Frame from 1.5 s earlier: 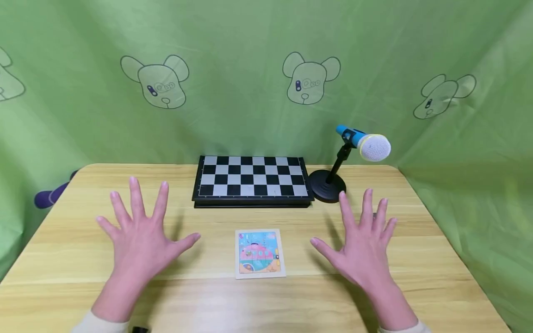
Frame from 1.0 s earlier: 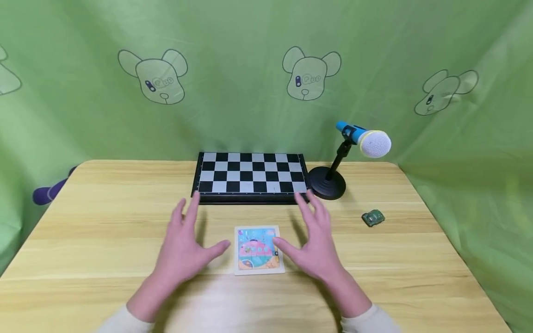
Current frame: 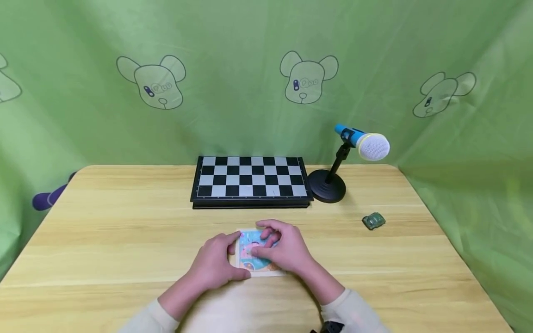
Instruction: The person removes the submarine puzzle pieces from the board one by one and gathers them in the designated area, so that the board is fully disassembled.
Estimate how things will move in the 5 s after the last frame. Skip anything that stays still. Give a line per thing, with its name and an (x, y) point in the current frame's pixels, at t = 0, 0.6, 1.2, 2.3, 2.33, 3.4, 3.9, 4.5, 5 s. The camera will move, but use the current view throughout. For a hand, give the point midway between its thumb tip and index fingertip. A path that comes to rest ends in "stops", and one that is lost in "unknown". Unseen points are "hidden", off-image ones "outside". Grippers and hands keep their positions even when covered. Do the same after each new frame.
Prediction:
light blue corner puzzle piece with purple detail: (247, 238) (247, 238) (247, 238) (248, 233) (248, 233) (249, 233) (249, 232) (249, 233) (278, 235)
right hand: (267, 236) (261, 235) (261, 239) (260, 236) (260, 236) (261, 235) (263, 232) (264, 232) (294, 235)

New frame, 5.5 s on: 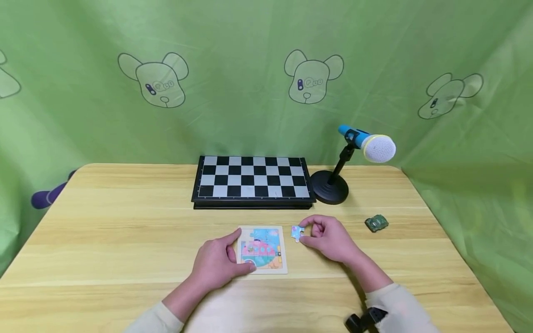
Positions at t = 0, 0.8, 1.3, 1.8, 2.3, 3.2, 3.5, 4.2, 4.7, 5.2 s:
light blue edge puzzle piece with periscope: (260, 235) (260, 235) (260, 235) (260, 235) (258, 235) (258, 233) (258, 235) (257, 238) (269, 239) (299, 237)
right hand: (313, 232) (308, 231) (278, 238) (265, 240) (264, 239) (271, 235) (272, 235) (273, 237) (286, 240) (315, 237)

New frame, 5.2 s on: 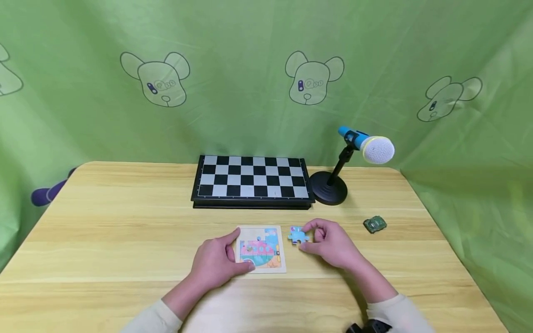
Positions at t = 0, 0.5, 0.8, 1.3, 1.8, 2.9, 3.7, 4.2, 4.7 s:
light blue edge puzzle piece with periscope: (298, 237) (314, 233) (316, 232) (314, 232) hidden (314, 231) stops
light blue corner puzzle piece with pale patch: (272, 234) (272, 234) (272, 234) (272, 234) (272, 234) (272, 238) (267, 237) (270, 237) (296, 236)
right hand: (313, 237) (330, 233) (330, 232) (329, 231) (296, 237) (279, 240) (282, 238) (284, 238) (309, 237)

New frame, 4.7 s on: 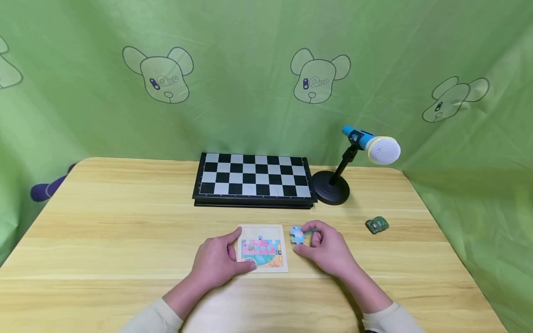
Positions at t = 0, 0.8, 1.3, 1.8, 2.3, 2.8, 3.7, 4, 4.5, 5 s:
light blue corner puzzle piece with pale patch: (297, 236) (334, 233) stops
right hand: (310, 238) (346, 234) (345, 234) (314, 235) (280, 236) (265, 247) stops

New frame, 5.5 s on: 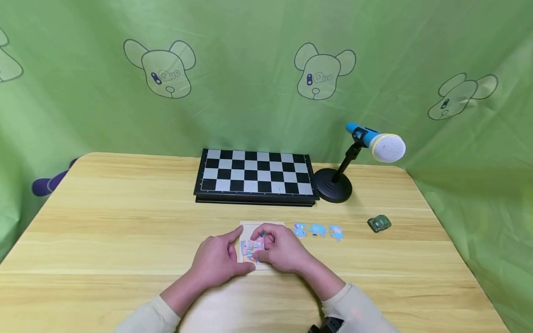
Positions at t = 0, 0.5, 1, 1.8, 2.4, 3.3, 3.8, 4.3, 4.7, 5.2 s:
pink and blue submarine tail puzzle piece: (249, 247) (267, 244) (298, 245) stops
pink submarine body puzzle piece: (263, 244) (263, 244) (263, 244) (263, 244) (263, 244) (263, 244) (265, 243) (263, 243) (267, 243) (290, 244)
right hand: (266, 247) (284, 245) (313, 246) (318, 246) (286, 244) (275, 243) (276, 243) (275, 245) (279, 246) (303, 247)

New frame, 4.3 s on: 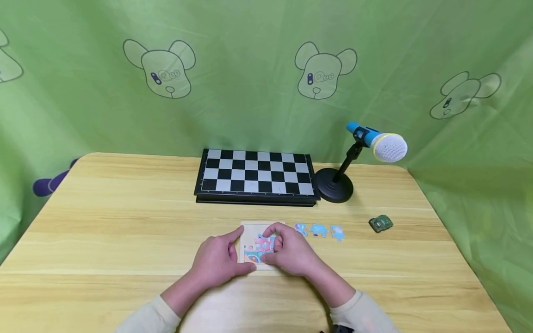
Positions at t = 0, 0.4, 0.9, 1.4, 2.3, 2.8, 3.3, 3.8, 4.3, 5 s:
pink submarine body puzzle piece: (264, 243) (268, 244) (291, 244) (315, 246) (322, 248) stops
right hand: (275, 246) (279, 247) (304, 247) (328, 247) (334, 250) (306, 247) (286, 248) stops

